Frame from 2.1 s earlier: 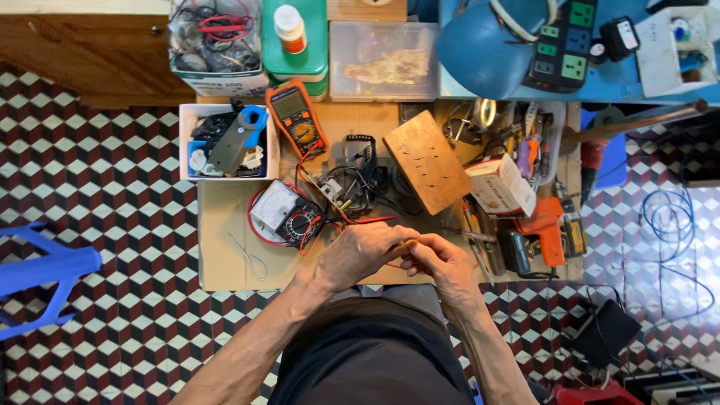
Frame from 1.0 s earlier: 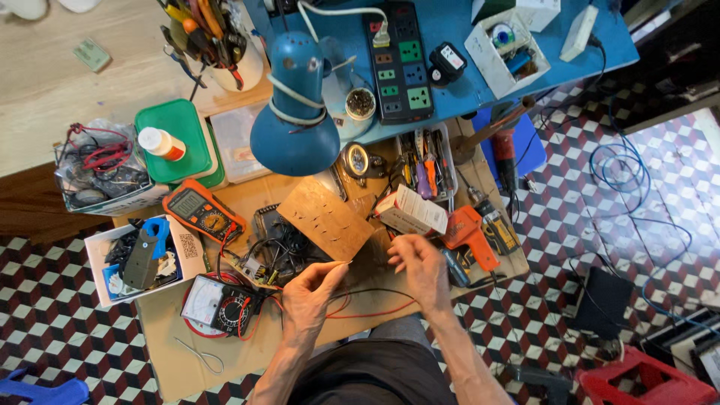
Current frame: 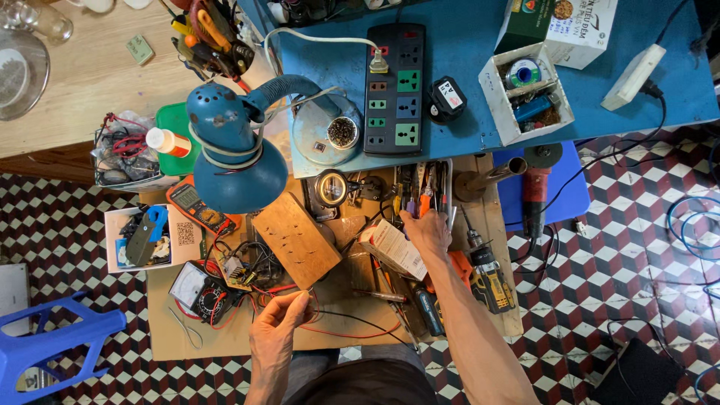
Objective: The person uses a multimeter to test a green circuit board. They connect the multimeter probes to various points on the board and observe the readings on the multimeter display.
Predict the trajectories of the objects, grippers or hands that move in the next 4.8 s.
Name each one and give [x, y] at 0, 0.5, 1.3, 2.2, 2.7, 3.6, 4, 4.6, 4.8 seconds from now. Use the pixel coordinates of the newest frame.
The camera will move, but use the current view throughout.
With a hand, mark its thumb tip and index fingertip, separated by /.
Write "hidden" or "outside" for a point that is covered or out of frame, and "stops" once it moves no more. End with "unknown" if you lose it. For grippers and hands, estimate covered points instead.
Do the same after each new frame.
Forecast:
small electronic component with wire leads: [311, 291] [323, 286] [317, 287] [319, 286] [316, 299] [339, 290] hidden hidden hidden
empty white and red cardboard box: [395, 250] [395, 250] [395, 250] [395, 250] [395, 250] [440, 280] [618, 82] [398, 198] [401, 230]
left hand: [300, 298]/[305, 296] [313, 295]/[318, 292] [306, 297]/[313, 292] [309, 293]/[317, 291] [304, 307]/[312, 304] [327, 295]/[336, 294] [356, 281]/[363, 280] [344, 229]/[357, 221] [362, 202]/[372, 192]
right hand: [404, 213]/[425, 218] [417, 216]/[426, 206] [437, 194]/[446, 193] [457, 190]/[458, 191] [410, 249]/[426, 222] [435, 308]/[484, 277] [585, 144]/[675, 108] [377, 229]/[388, 233] [368, 256]/[380, 257]

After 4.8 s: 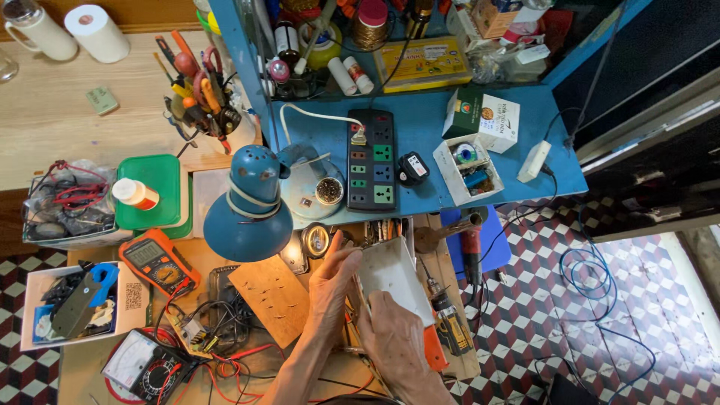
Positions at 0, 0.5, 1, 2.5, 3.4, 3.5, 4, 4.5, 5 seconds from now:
empty white and red cardboard box: [394, 281] [364, 321] [352, 318] [238, 348] outside [287, 404] [292, 404] [300, 384] [285, 399]
white box holding a solder spool: [468, 168] [468, 168] [477, 155] [243, 376] outside outside [308, 403] outside [299, 401]
left hand: [354, 258]/[360, 249] [331, 282]/[334, 273] [316, 282]/[318, 272] [220, 349]/[229, 342] [302, 333]/[312, 328] [308, 331]/[317, 326] [304, 333]/[309, 329] [289, 328]/[294, 323] [281, 329]/[288, 324]
right hand: [362, 307]/[373, 307] [483, 175]/[510, 164] [459, 175]/[507, 136] outside/[282, 327] [322, 355]/[323, 334] [328, 354]/[330, 334] outside/[356, 339] outside/[377, 358] outside/[355, 364]

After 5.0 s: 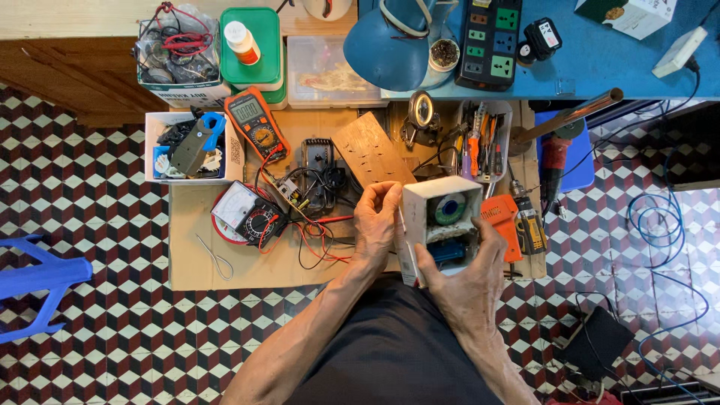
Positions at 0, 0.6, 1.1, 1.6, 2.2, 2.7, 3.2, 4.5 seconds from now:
small electronic component with wire leads: hidden hidden [478, 172] [417, 211] [423, 200] [407, 192] [391, 184] [375, 124]
empty white and red cardboard box: [406, 242] [419, 223] outside [574, 14] [560, 34] [563, 55] stops
white box holding a solder spool: [444, 228] [456, 218] outside [625, 2] [605, 20] [589, 24] stops
green and white carton: [624, 15] [624, 15] [624, 15] [624, 15] outside outside outside outside
left hand: [396, 188]/[398, 187] [397, 169]/[403, 168] [469, 175]/[474, 176] [410, 217]/[411, 215] [416, 205]/[419, 205] [397, 198]/[400, 195] [380, 186]/[385, 186] [367, 128]/[372, 131]
right hand: [418, 253]/[479, 220] [435, 238]/[495, 206] outside [592, 16]/outside [580, 29]/[623, 19] [600, 114]/[606, 109] [424, 179]/[415, 176] [416, 135]/[412, 135]

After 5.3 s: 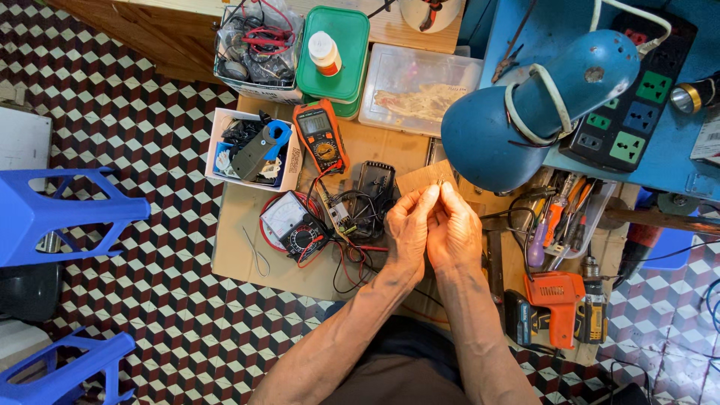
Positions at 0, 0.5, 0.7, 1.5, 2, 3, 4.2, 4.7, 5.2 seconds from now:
small electronic component with wire leads: [439, 182] [442, 186] [447, 200] [464, 248] [452, 290] [411, 324] [393, 314] [366, 291] [349, 286]
left hand: [432, 192]/[435, 190] [432, 197]/[437, 195] [435, 222]/[439, 219] [454, 255]/[453, 255] [445, 299]/[440, 289] [398, 321]/[403, 318] [380, 310]/[387, 303] [354, 291]/[360, 291] [298, 310]/[303, 310]
right hand: [451, 190]/[447, 186] [450, 192]/[445, 192] [536, 232]/[525, 226] [624, 228]/[611, 222] [466, 294]/[458, 285] [468, 325]/[469, 320] [481, 266]/[481, 260] [471, 276]/[477, 269] [393, 299]/[397, 287]

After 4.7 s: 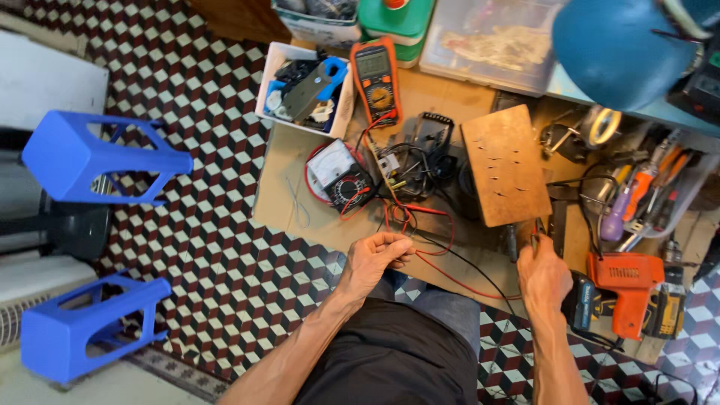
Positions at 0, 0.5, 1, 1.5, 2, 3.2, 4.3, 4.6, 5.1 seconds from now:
small electronic component with wire leads: [414, 244] [395, 240] [378, 237] [364, 234] hidden [342, 217] [353, 205] [352, 205] [353, 210]
red multimeter probe: [425, 209] [425, 209] [434, 226] [436, 338] [435, 335] [373, 240] [375, 215] [365, 225] [362, 228]
black multimeter probe: hidden hidden hidden hidden [391, 230] hidden [351, 245] stops
left hand: [402, 243]/[407, 245] [338, 260]/[342, 262] [343, 300]/[351, 300] [359, 240]/[365, 236] [378, 225]/[387, 225] [325, 221]/[337, 216] [344, 212]/[350, 209] stops
right hand: [528, 247]/[536, 241] [438, 262]/[444, 251] [436, 236]/[445, 227] [434, 338]/[421, 335] [434, 329]/[424, 317] [372, 248]/[371, 245] [388, 210]/[380, 203] [371, 207]/[363, 201] [369, 211]/[360, 203]

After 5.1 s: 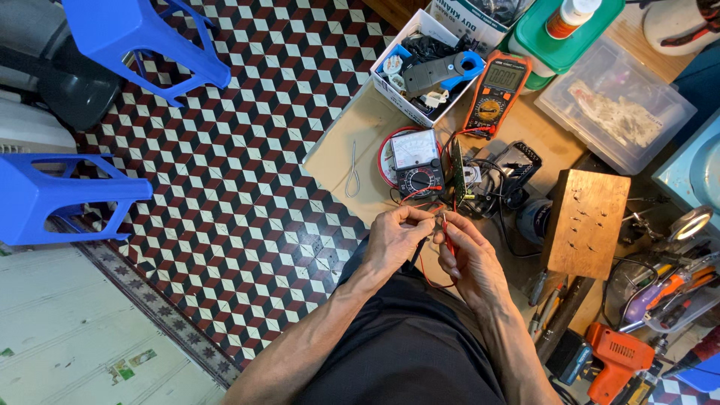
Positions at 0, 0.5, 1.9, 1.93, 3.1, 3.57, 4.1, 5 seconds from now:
right hand: [454, 227]/[445, 215] [451, 231]/[441, 219] [451, 228]/[442, 217] [451, 228]/[442, 217] [451, 229]/[441, 216] [451, 231]/[441, 218] [449, 231]/[439, 220] [442, 236]/[434, 226]

